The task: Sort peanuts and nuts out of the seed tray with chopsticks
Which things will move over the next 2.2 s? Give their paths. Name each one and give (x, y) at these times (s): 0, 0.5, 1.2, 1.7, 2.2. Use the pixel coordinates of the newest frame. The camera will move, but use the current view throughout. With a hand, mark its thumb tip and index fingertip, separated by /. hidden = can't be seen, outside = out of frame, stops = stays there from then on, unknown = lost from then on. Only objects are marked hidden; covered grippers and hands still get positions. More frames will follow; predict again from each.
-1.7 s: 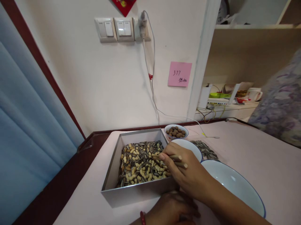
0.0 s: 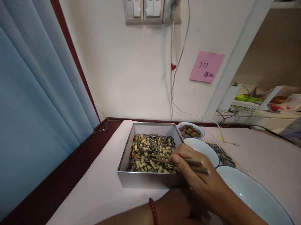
pair of wooden chopsticks: (180, 162) (187, 161) (291, 130) (184, 153) (178, 157)
left hand: outside/(214, 222) outside/(213, 222) outside/(216, 221) outside/(213, 223) outside/(210, 215)
right hand: (174, 154)/(179, 171) (182, 152)/(186, 169) (285, 117)/(260, 125) (180, 146)/(179, 159) (173, 151)/(175, 164)

